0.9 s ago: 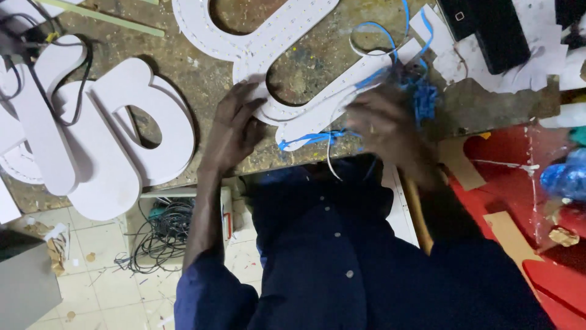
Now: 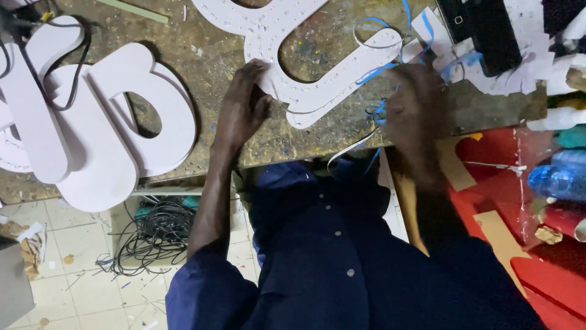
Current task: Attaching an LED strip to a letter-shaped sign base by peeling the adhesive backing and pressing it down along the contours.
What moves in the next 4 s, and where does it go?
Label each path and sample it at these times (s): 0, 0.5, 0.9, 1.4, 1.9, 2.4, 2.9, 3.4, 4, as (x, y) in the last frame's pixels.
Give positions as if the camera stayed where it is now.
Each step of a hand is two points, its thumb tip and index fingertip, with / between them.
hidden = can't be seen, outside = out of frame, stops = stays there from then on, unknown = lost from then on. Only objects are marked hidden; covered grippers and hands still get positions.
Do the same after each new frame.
white letter-shaped sign base: (266, 32) (268, 31) (274, 33) (274, 33) (274, 33) (274, 33) (277, 33) (279, 34) (280, 37)
white LED strip: (334, 99) (302, 96) (302, 96) (299, 85) (305, 98) (307, 100) (312, 96) (313, 94) (323, 98)
tangled blue adhesive backing: (407, 87) (424, 93) stops
left hand: (269, 95)/(266, 68) (264, 91)/(271, 74) (270, 98)/(276, 77) (272, 97)/(274, 74) (276, 97)/(278, 76) (284, 103)/(285, 83) (290, 109)/(292, 85) (296, 118)/(303, 93) (311, 127)/(309, 96)
right hand: (393, 98)/(385, 73) (305, 115)/(295, 101) (315, 108)/(302, 98) (310, 96)/(292, 85) (319, 112)/(304, 105) (321, 110)/(306, 105) (325, 102)/(312, 100) (320, 106)/(315, 105) (330, 105)/(324, 98)

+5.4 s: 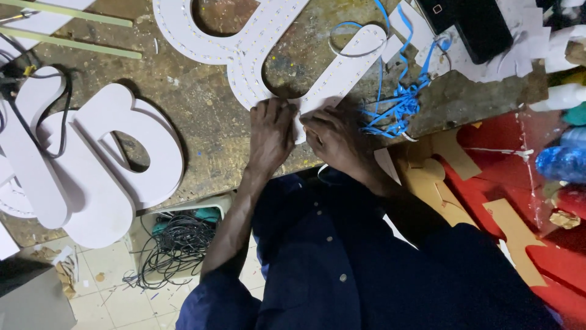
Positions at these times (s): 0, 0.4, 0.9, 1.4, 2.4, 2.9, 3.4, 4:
white letter-shaped sign base: (248, 55) (248, 55) (248, 55) (248, 55) (248, 58) (248, 59) (213, 60) (204, 64)
white LED strip: (300, 119) (299, 126) (301, 127) (301, 130) (304, 119) (307, 114) (296, 116) (266, 124)
tangled blue adhesive backing: (402, 103) (402, 103) (402, 103) (402, 103) (402, 103) (402, 103) (384, 113) (388, 75)
left hand: (291, 120)/(295, 113) (292, 118)/(294, 113) (292, 123)/(297, 123) (295, 129)/(299, 127) (296, 128)/(289, 124) (300, 130)/(297, 121) (245, 149)/(242, 145) (235, 146)/(234, 141)
right hand: (306, 128)/(299, 126) (306, 136)/(295, 130) (310, 129)/(302, 125) (307, 135)/(308, 134) (307, 123)/(311, 121) (310, 116)/(312, 107) (320, 110)/(324, 109) (273, 134)/(263, 124)

